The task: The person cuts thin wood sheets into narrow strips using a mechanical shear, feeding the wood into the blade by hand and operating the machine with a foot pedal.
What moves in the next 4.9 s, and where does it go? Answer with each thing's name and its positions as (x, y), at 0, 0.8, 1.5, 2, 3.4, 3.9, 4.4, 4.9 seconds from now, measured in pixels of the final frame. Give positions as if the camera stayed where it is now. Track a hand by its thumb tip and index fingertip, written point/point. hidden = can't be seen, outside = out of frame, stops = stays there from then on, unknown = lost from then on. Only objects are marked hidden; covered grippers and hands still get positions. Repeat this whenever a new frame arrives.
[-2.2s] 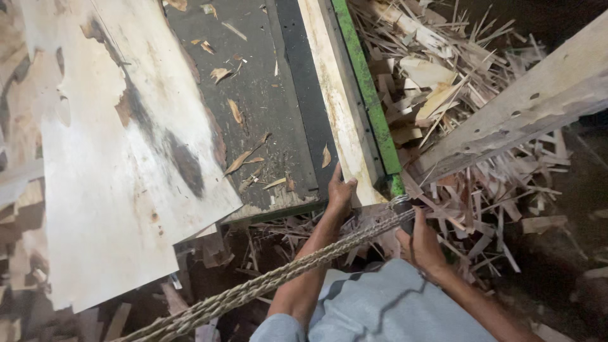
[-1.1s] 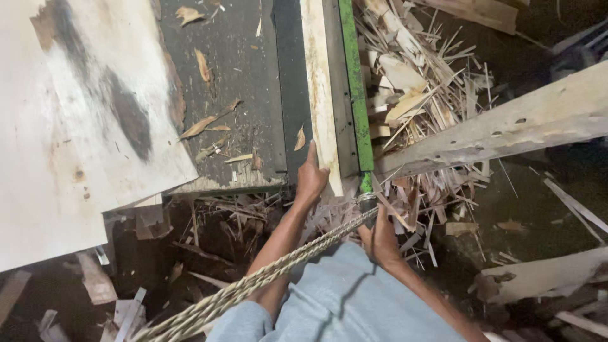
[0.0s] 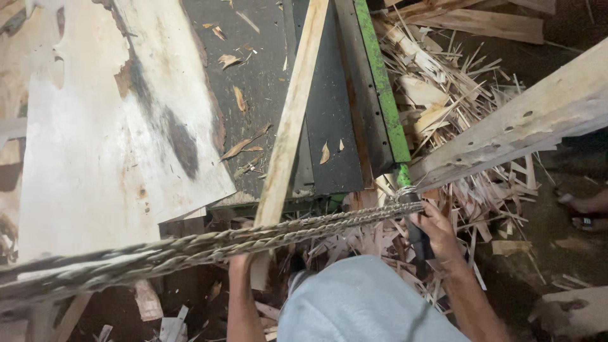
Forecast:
long pale veneer strip: (288, 133) (267, 140) (193, 154) (206, 152) (197, 145) (225, 189) (153, 187) outside
green shear blade arm with black handle: (384, 85) (373, 89) (376, 87) (370, 91) (370, 105) (381, 76) stops
left hand: (277, 223)/(271, 215) (263, 187)/(246, 165) (225, 155)/(231, 159) (221, 152)/(219, 147) (233, 143)/(226, 138) (259, 192)/(256, 184) (244, 213)/(237, 203) (154, 249)/(149, 248)
right hand: (415, 215)/(410, 205) (398, 218)/(404, 204) (398, 213)/(398, 205) (392, 220)/(400, 206) (385, 231)/(397, 218) (381, 231)/(391, 220) (353, 251)/(353, 241) (248, 270)/(241, 248)

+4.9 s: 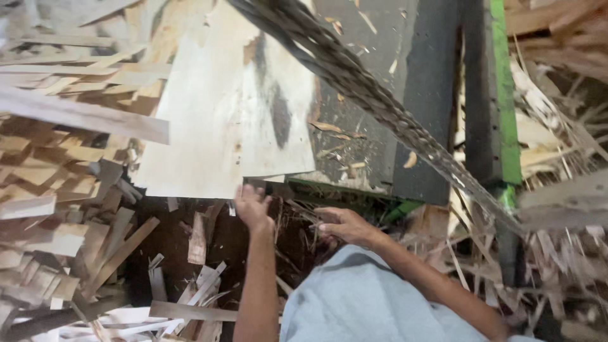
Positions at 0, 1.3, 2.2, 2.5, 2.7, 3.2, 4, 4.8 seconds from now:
veneer strip with ragged brown-stained edge: hidden (473, 185) (481, 124) (481, 107) (517, 87) (551, 54) (398, 115) (349, 127)
left hand: (248, 185)/(241, 185) (359, 288)/(352, 289) (351, 263)/(344, 260) (348, 254)/(342, 250) (345, 242)/(338, 236) (430, 149)/(432, 142) (369, 188)/(367, 173) (290, 209)/(282, 201)
right hand: (320, 227)/(315, 211) (445, 199)/(441, 204) (458, 196)/(457, 201) (467, 203)/(474, 209) (487, 193)/(485, 192) (525, 149)/(523, 138) (500, 210)/(499, 200) (473, 241)/(490, 217)

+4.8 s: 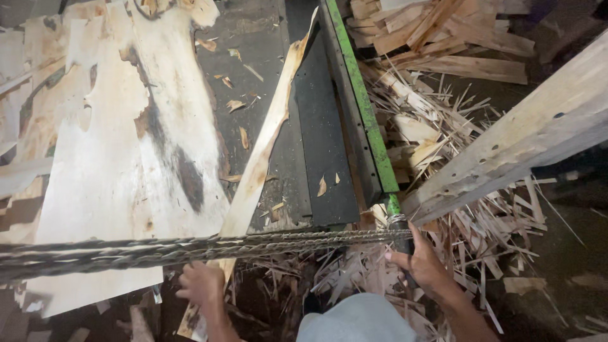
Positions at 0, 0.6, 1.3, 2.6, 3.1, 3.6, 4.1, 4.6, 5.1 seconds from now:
veneer strip with ragged brown-stained edge: (259, 166) (247, 181) (191, 230) (207, 199) (261, 165) (276, 175) (322, 133) (334, 133) (341, 124)
green shear blade arm with black handle: (365, 109) (363, 113) (373, 132) (372, 145) (374, 134) (378, 131) stops
left hand: (219, 271)/(209, 265) (204, 267)/(211, 254) (147, 241)/(157, 238) (215, 201)/(217, 200) (293, 180)/(289, 173) (260, 259)/(264, 253) (329, 213)/(325, 201) (343, 205)/(328, 185) (350, 185)/(332, 165)
right hand: (386, 254)/(396, 223) (387, 257)/(397, 227) (393, 259)/(403, 227) (384, 263)/(395, 243) (389, 256)/(401, 238) (392, 254)/(401, 239) (390, 254)/(399, 242) (397, 253)/(407, 222) (400, 250)/(413, 222)

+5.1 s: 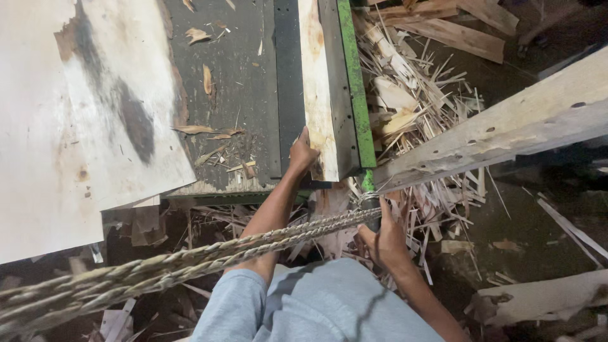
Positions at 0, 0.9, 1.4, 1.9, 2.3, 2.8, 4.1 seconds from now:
veneer strip with ragged brown-stained edge: (317, 81) (315, 76) (316, 81) (317, 81) (301, 75) (287, 105) (278, 127)
green shear blade arm with black handle: (357, 90) (332, 66) (314, 59) (304, 58) (327, 58) (255, 103) outside
left hand: (318, 151)/(302, 126) (318, 147)/(302, 123) (315, 146)/(303, 123) (314, 140)/(308, 120) (300, 146)/(289, 126) (282, 204)/(288, 199) (269, 216)/(275, 205)
right hand: (360, 226)/(377, 199) (355, 221)/(368, 196) (351, 221)/(366, 198) (343, 224)/(358, 203) (344, 223)/(357, 203) (343, 229)/(358, 209) (320, 240)/(325, 235)

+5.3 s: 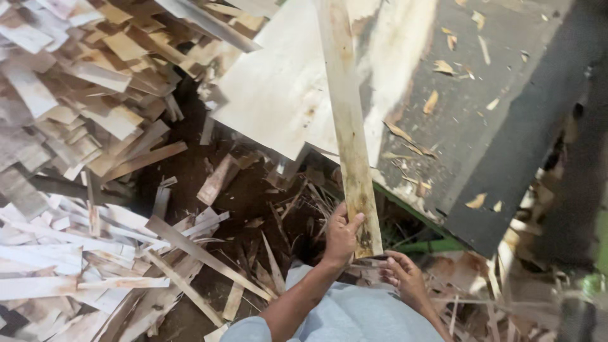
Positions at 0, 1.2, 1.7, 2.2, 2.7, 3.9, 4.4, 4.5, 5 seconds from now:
veneer strip with ragged brown-stained edge: (347, 114) (194, 31) stops
wide pale veneer sheet: (280, 62) (301, 58) (303, 58) (304, 58) (302, 58) (317, 52) stops
veneer sheet with dark bark patch: (389, 52) (389, 52) (389, 52) (381, 68) (385, 62) (444, 136) (446, 140) (443, 145) (447, 156)
left hand: (364, 213)/(363, 198) (265, 146)/(256, 141) (273, 146)/(271, 135) (273, 143)/(274, 132) (272, 148)/(272, 137) (383, 193)/(380, 196) (397, 215)/(398, 198) (396, 218)/(398, 199) (409, 238)/(411, 215)
right hand: (392, 261)/(386, 254) (320, 166)/(335, 147) (317, 158)/(325, 141) (320, 153)/(326, 131) (347, 134)/(346, 120) (417, 258)/(420, 257) (423, 269)/(412, 269) (411, 280)/(402, 282) (458, 311)/(450, 324)

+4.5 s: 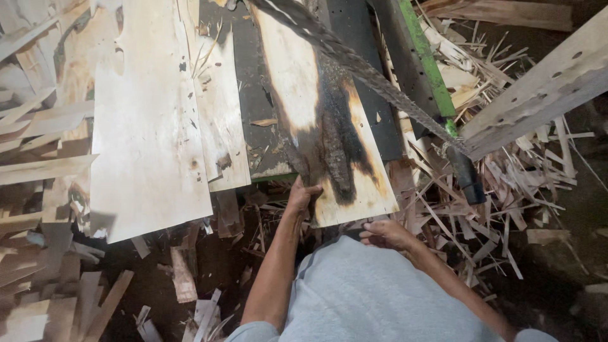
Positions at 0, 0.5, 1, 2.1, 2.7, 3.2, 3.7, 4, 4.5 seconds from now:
veneer sheet with dark bark patch: (312, 100) (329, 105) (334, 103) (228, 134) (222, 145) (216, 131) (211, 132) (209, 137) (216, 140)
short veneer piece with orange and dark end: hidden hidden hidden hidden (284, 27) (278, 33) (278, 13) (260, 110) (338, 174)
left hand: (321, 188)/(311, 171) (338, 196)/(327, 177) (333, 183)/(332, 179) (196, 244)/(163, 243) (236, 151)/(217, 144) (240, 149)/(218, 145) stops
right hand: (368, 222)/(365, 228) (412, 212)/(417, 225) (408, 211)/(400, 210) (356, 197)/(349, 194) (310, 98)/(312, 97) (293, 64)/(298, 69) (295, 52)/(292, 47) (327, 137)/(326, 138) (381, 216)/(379, 215)

